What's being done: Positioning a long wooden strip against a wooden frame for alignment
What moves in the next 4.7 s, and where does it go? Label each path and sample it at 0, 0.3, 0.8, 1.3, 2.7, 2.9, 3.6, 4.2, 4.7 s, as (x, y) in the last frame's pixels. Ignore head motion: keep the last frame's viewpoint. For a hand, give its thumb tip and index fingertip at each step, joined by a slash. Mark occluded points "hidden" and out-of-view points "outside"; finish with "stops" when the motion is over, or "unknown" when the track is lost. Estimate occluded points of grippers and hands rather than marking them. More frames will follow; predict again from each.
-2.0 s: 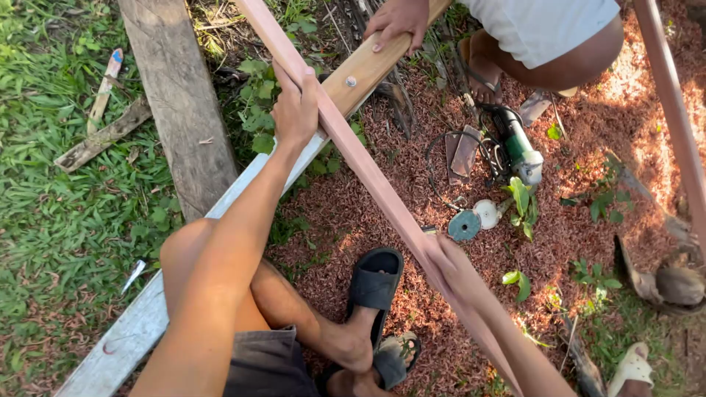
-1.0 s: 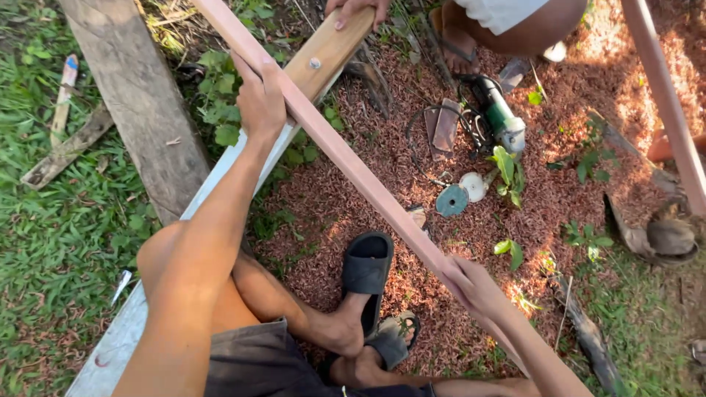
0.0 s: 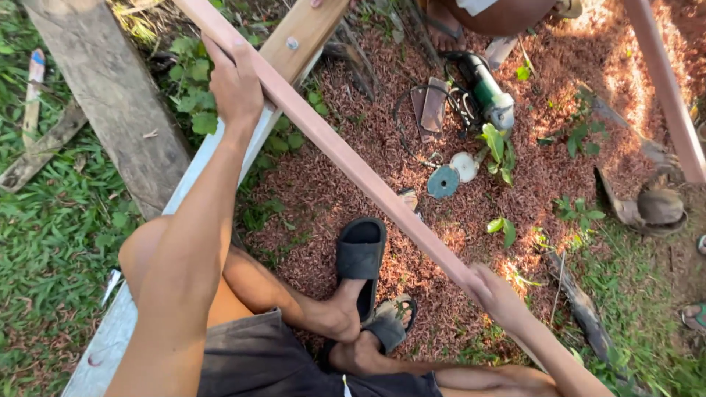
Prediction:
long pinkish wooden strip: (375, 187) (359, 175) (359, 182) (348, 169) (353, 188) (362, 186) (353, 176) (365, 177) (363, 170)
small reddish-brown sandpaper piece: (474, 287) (424, 236) (320, 135) (424, 234) (309, 128) (408, 223) (286, 96) (484, 296) (303, 99)
left hand: (234, 43)/(202, 31) (227, 38)/(196, 29) (225, 41)/(195, 25) (219, 36)/(189, 29) (220, 41)/(191, 31) (229, 44)/(204, 29) (236, 31)/(215, 29) (244, 31)/(195, 23) (248, 26)/(194, 13)
right hand: (469, 278)/(461, 276) (414, 229)/(414, 232) (306, 124)/(309, 119) (410, 228)/(416, 242) (292, 120)/(308, 137) (398, 222)/(399, 229) (274, 86)/(285, 116) (476, 286)/(480, 298) (292, 93)/(302, 107)

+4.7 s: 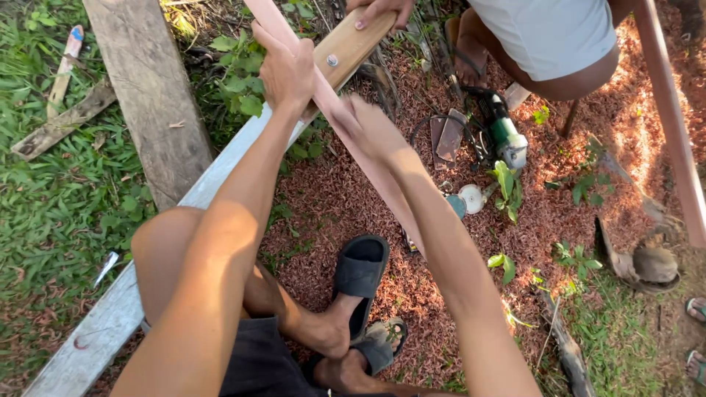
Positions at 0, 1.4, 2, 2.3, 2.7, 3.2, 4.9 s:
long pinkish wooden strip: (388, 192) (387, 185) (385, 192) (396, 206) (446, 258) (443, 269) outside
small reddish-brown sandpaper piece: (344, 117) (405, 207) (364, 145) (360, 127) (542, 376) outside outside
left hand: (303, 42)/(254, 23) (284, 33)/(252, 19) (270, 33)/(268, 25) (280, 34)/(275, 26) (323, 86)/(292, 54) (507, 354)/(533, 335) unknown
right hand: (335, 110)/(340, 124) (394, 198)/(399, 205) (356, 142)/(364, 132) (348, 119)/(362, 134) (533, 367)/(541, 372) outside outside

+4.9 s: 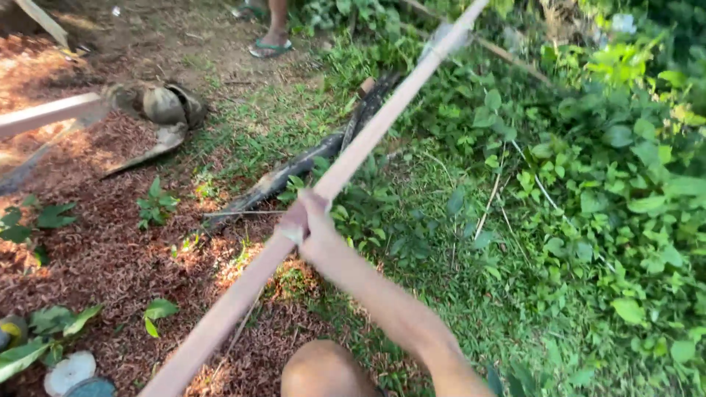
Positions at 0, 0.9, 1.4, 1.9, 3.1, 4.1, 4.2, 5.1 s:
long pinkish wooden strip: (248, 287) outside outside outside outside outside outside outside
small reddish-brown sandpaper piece: (300, 216) (218, 355) outside outside outside outside outside outside
right hand: (294, 197)/(299, 204) (211, 362)/(211, 352) outside outside outside outside outside outside

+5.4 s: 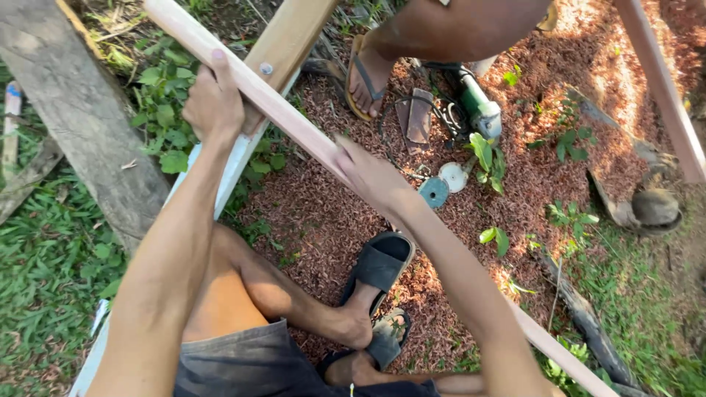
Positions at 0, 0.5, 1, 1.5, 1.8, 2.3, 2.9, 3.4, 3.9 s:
long pinkish wooden strip: (425, 237) (422, 237) (408, 237) (428, 245) (409, 233) (354, 200) (344, 197) (329, 197) (249, 116)
small reddish-brown sandpaper piece: (343, 161) (452, 255) (326, 152) (480, 282) (435, 241) (212, 74) (217, 86) (126, 18) outside
left hand: (213, 53)/(225, 86) (213, 57)/(180, 55) (210, 54)/(163, 39) (206, 58)/(137, 23) (198, 50)/(138, 19) (156, 37)/(128, 14) (147, 41)/(124, 15) (138, 39)/(131, 18) (150, 45)/(130, 16)
right hand: (342, 158)/(336, 139) (453, 264)/(445, 244) (325, 146)/(326, 144) (470, 283)/(469, 259) (436, 244)/(432, 238) (209, 76)/(187, 40) (206, 78)/(187, 46) (123, 16)/outside outside

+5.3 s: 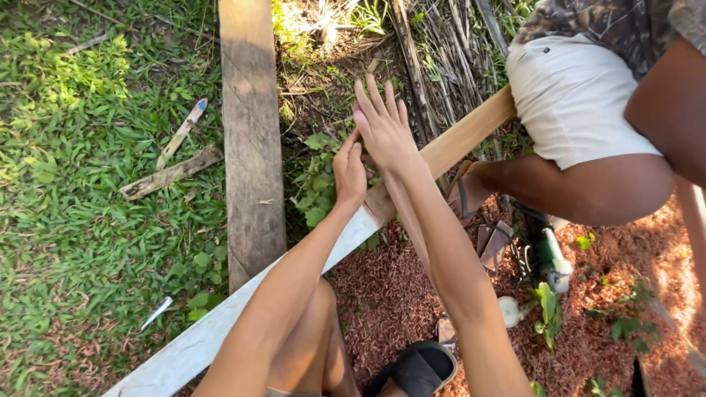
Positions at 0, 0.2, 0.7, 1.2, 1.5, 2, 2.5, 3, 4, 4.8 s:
long pinkish wooden strip: (421, 254) (464, 331) (414, 235) (418, 244) (466, 337) (413, 221) (467, 329) (481, 352) (501, 343) (530, 391)
small reddish-brown sandpaper piece: (360, 115) (405, 225) (359, 119) hidden hidden hidden hidden hidden (497, 340) outside
left hand: (357, 147)/(360, 130) (357, 146)/(358, 130) (356, 143)/(361, 128) (356, 140)/(363, 127) (356, 143)/(362, 129) (362, 139)/(365, 126) (358, 141)/(362, 126) (365, 140)/(365, 126) (407, 149)/(372, 122) (402, 150)/(372, 131)
right hand: (357, 122)/(358, 91) (399, 218)/(397, 186) (360, 122)/(359, 92) (357, 122)/(357, 93) (382, 175)/(379, 145) (354, 100)/(354, 69) (382, 166)/(381, 137) (421, 238)/(419, 206) (491, 350)/(490, 319) outside/(531, 384)

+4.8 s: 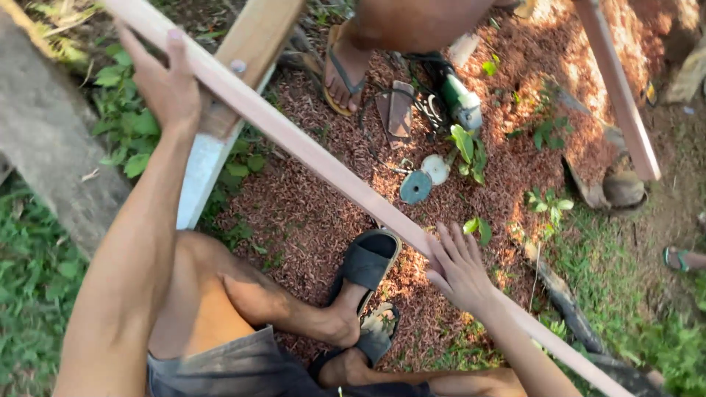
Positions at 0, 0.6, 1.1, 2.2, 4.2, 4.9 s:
long pinkish wooden strip: (419, 239) (442, 255) (445, 251) (440, 259) (462, 264) (430, 251)
small reddish-brown sandpaper piece: (438, 262) (440, 257) (359, 192) (314, 172) (396, 208) (398, 224)
left hand: (170, 34)/(117, 23) (186, 47)/(158, 33) (177, 40)/(132, 25) (176, 45)/(161, 48) unknown
right hand: (421, 271)/(427, 231) (415, 270)/(422, 223) (338, 213)/(341, 159) (304, 193)/(305, 144) (393, 210)/(387, 180) (388, 225)/(387, 197)

